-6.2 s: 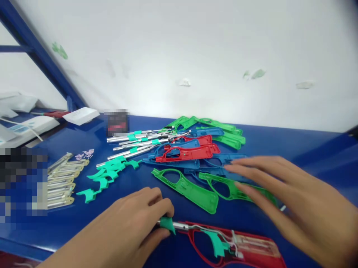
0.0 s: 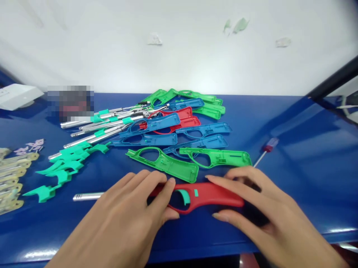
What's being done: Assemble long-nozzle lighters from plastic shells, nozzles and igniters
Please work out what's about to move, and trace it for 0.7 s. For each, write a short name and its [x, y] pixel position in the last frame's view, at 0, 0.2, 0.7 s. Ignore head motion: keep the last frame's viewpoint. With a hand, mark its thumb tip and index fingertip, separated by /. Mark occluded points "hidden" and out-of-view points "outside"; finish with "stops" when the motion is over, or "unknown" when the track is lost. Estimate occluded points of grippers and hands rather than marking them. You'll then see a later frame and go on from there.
left hand: [171, 200]/[175, 188] [168, 199]/[175, 185] [161, 201]/[187, 187]
right hand: [216, 207]/[209, 178] [225, 199]/[210, 179] [229, 200]/[210, 181]

